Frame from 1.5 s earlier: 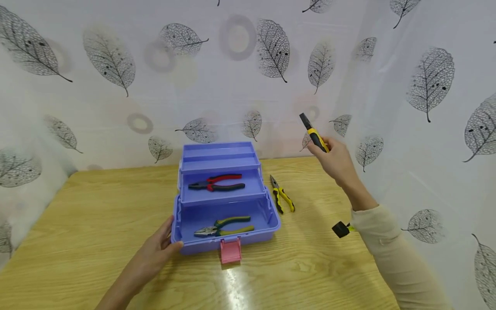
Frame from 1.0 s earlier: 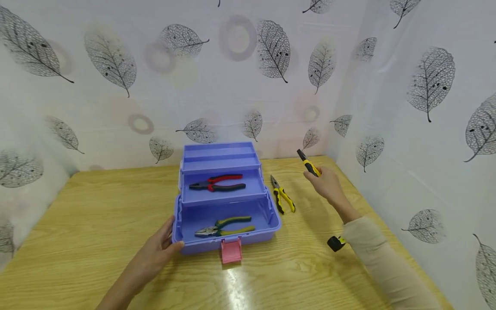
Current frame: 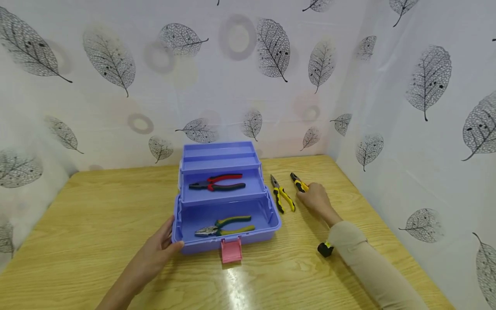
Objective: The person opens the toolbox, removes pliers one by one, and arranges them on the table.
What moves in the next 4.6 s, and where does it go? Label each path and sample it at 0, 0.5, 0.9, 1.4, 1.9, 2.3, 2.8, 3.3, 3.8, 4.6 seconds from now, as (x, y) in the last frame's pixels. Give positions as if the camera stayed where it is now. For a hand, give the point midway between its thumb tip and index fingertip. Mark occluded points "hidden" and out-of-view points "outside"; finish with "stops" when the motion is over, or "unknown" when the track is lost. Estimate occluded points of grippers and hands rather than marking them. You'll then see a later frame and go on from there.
right hand: (303, 197) (303, 198) (302, 198) (301, 179) (279, 169) (252, 172) (234, 180) (230, 184) (224, 190) (222, 194)

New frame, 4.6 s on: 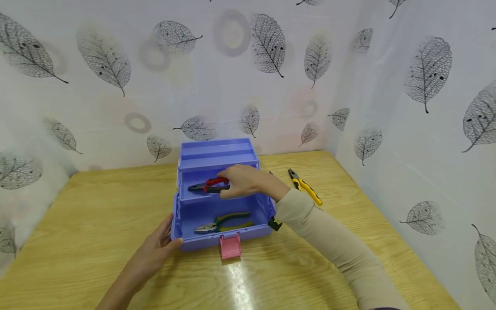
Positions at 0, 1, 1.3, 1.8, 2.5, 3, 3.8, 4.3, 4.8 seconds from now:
red and black pliers: (214, 186) (260, 139) (302, 130) (329, 152) (323, 178) (321, 180) (319, 184) stops
right hand: (219, 191) (262, 145) (302, 137) (329, 158) (325, 187) (324, 190) (320, 175) (289, 171) (251, 199)

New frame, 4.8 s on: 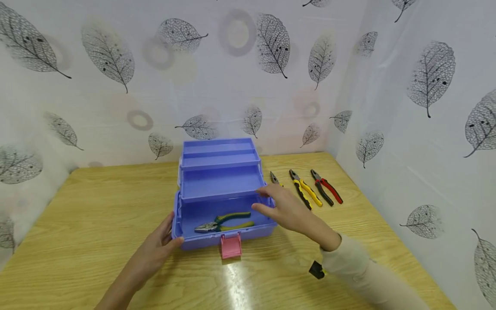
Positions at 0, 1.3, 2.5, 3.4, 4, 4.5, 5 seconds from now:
green and yellow pliers: (223, 224) (216, 228) (226, 217) (320, 151) (342, 164) (342, 180) (340, 182)
right hand: (254, 200) (223, 231) (235, 214) (321, 150) (344, 168) (342, 187) (344, 189)

